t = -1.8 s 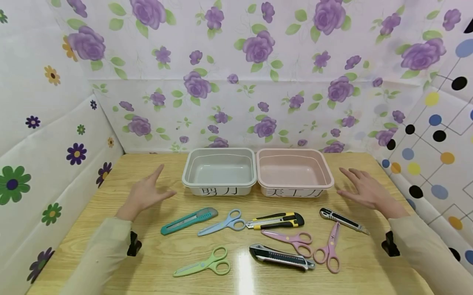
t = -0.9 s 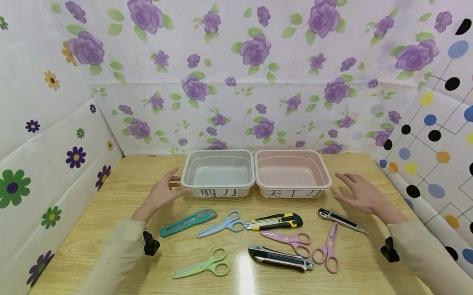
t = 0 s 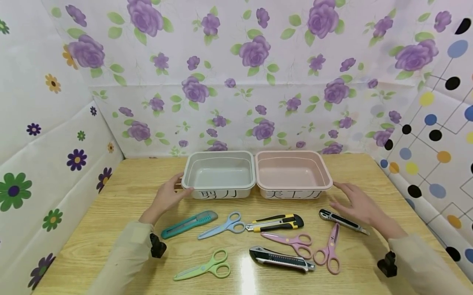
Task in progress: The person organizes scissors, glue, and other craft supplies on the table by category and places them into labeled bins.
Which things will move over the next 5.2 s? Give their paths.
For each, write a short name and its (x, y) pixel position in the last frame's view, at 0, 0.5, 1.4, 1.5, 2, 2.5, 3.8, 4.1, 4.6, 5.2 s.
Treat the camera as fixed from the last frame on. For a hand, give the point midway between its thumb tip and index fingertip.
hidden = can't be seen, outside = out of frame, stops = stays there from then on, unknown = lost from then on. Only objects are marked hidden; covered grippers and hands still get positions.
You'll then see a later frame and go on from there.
pink scissors: (330, 249) (330, 249) (330, 249) (330, 249) (331, 249) (328, 248) (305, 219) (289, 210) (269, 198) (254, 186)
right hand: (327, 191) (327, 200) (328, 233) (329, 235) (327, 239) (324, 242) (306, 217) (289, 208) (269, 197) (255, 185)

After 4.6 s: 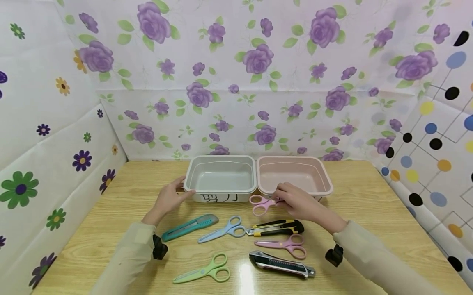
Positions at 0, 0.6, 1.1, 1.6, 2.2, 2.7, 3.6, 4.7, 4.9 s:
pink scissors: (271, 202) (255, 190) (249, 185) (242, 180) (233, 180) (228, 181) (218, 190) stops
right hand: (270, 201) (256, 188) (250, 183) (243, 180) (233, 179) (227, 180) (231, 180) (265, 207) (274, 211)

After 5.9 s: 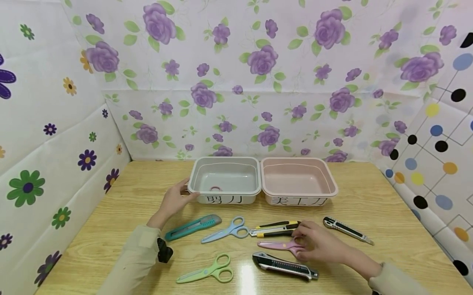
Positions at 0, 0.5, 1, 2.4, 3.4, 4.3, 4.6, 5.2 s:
pink scissors: (287, 246) (287, 246) (287, 246) (288, 247) (290, 242) (280, 224) (276, 219) (268, 205)
right hand: (290, 244) (290, 248) (291, 245) (293, 248) (294, 235) (284, 214) (281, 208) (272, 194)

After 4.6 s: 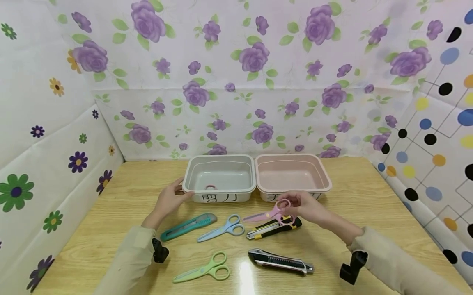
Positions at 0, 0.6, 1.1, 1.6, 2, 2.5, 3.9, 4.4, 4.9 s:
pink scissors: (271, 216) (262, 202) (253, 193) (247, 183) (241, 182) (237, 179) (230, 181) stops
right hand: (275, 205) (267, 192) (257, 182) (251, 174) (245, 173) (241, 170) (234, 172) stops

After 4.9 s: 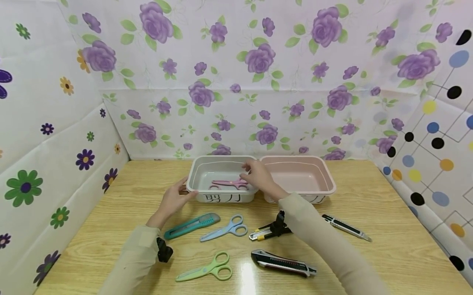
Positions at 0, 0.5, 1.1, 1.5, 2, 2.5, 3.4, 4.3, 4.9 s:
light blue scissors: (227, 229) (227, 229) (227, 229) (227, 229) (227, 229) (226, 229) (228, 230) (232, 217) (235, 201)
right hand: (239, 171) (239, 179) (238, 201) (234, 213) (232, 216) (231, 223) (235, 228) (240, 214) (242, 199)

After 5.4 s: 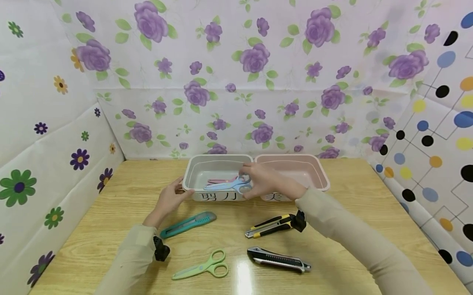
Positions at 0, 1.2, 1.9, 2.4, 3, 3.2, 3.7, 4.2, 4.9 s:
light blue scissors: (233, 185) (234, 171) (228, 176) (225, 180) (225, 180) (229, 184) stops
right hand: (238, 185) (239, 171) (233, 173) (230, 177) (230, 176) (229, 172) (229, 178) (221, 205) (215, 249)

